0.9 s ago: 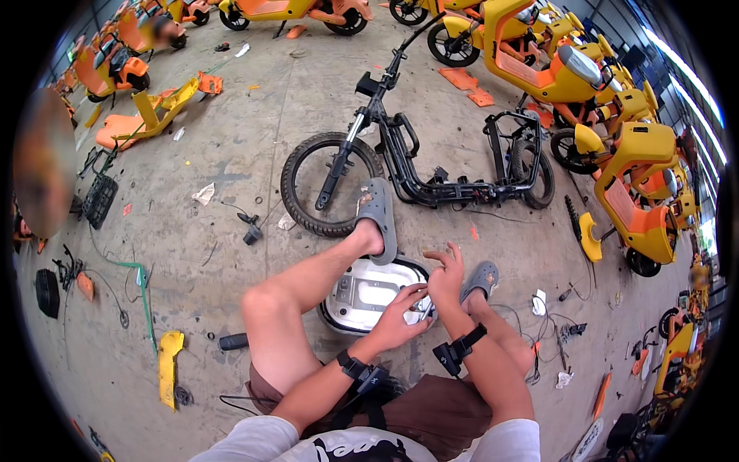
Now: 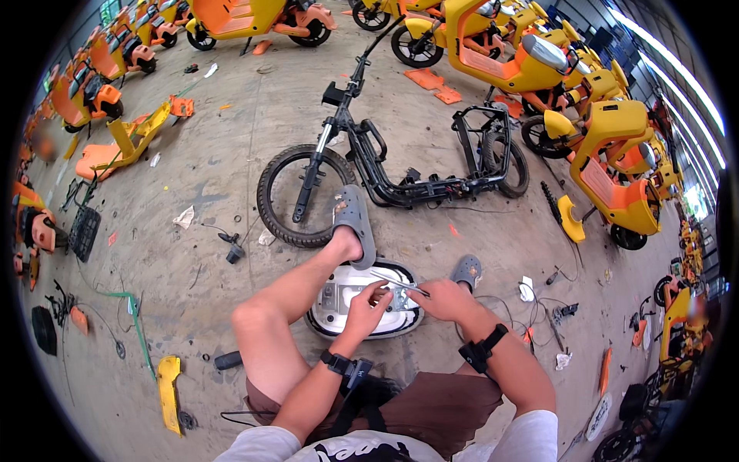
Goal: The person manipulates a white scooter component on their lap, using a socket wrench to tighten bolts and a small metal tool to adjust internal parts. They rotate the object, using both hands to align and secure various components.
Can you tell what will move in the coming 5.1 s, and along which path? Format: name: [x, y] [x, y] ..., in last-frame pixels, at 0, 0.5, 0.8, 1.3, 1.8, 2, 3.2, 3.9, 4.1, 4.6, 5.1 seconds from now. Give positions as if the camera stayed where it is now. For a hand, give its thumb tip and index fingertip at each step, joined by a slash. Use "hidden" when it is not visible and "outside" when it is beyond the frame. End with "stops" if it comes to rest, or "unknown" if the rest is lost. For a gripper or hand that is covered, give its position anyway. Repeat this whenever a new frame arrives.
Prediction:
white scooter seat base: [364, 300] [376, 302] [380, 306] [375, 299] [351, 308] [349, 309] [367, 302] stops
metal socket wrench: [398, 283] [413, 262] [408, 264] [399, 258] hidden hidden hidden [409, 290] [405, 283] [420, 286] [408, 285]
left hand: [390, 296]/[386, 282] [397, 313]/[390, 273] [406, 322]/[399, 284] [398, 312]/[393, 282] [350, 266]/[343, 245] [319, 259]/[311, 243] [363, 314]/[363, 312] [365, 343]/[358, 339] [370, 340]/[361, 332] [377, 343]/[364, 333] [369, 345]/[358, 341]
right hand: [412, 290]/[418, 292] [407, 267]/[405, 272] [400, 271]/[396, 278] [391, 271]/[398, 272] [432, 288]/[424, 272] [441, 294]/[438, 283] [407, 242]/[404, 229] [427, 243]/[419, 239] [411, 255]/[403, 254] [442, 255]/[439, 227] [422, 245]/[421, 250]

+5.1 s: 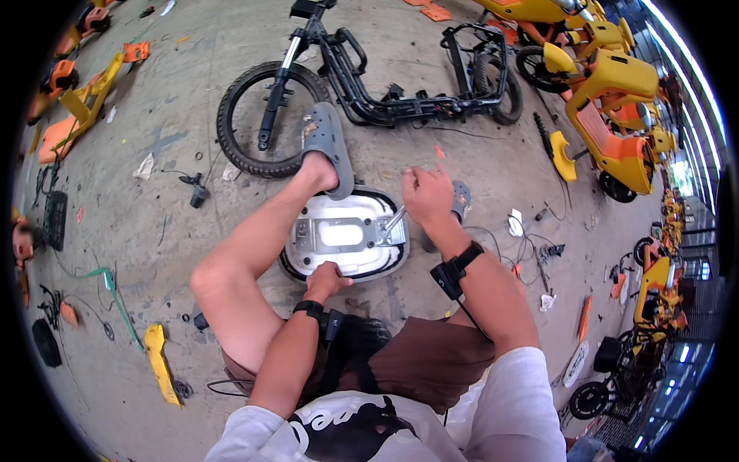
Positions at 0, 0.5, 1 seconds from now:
right hand: [410, 172]/[409, 177] [384, 197]/[408, 205] [397, 205]/[416, 205]

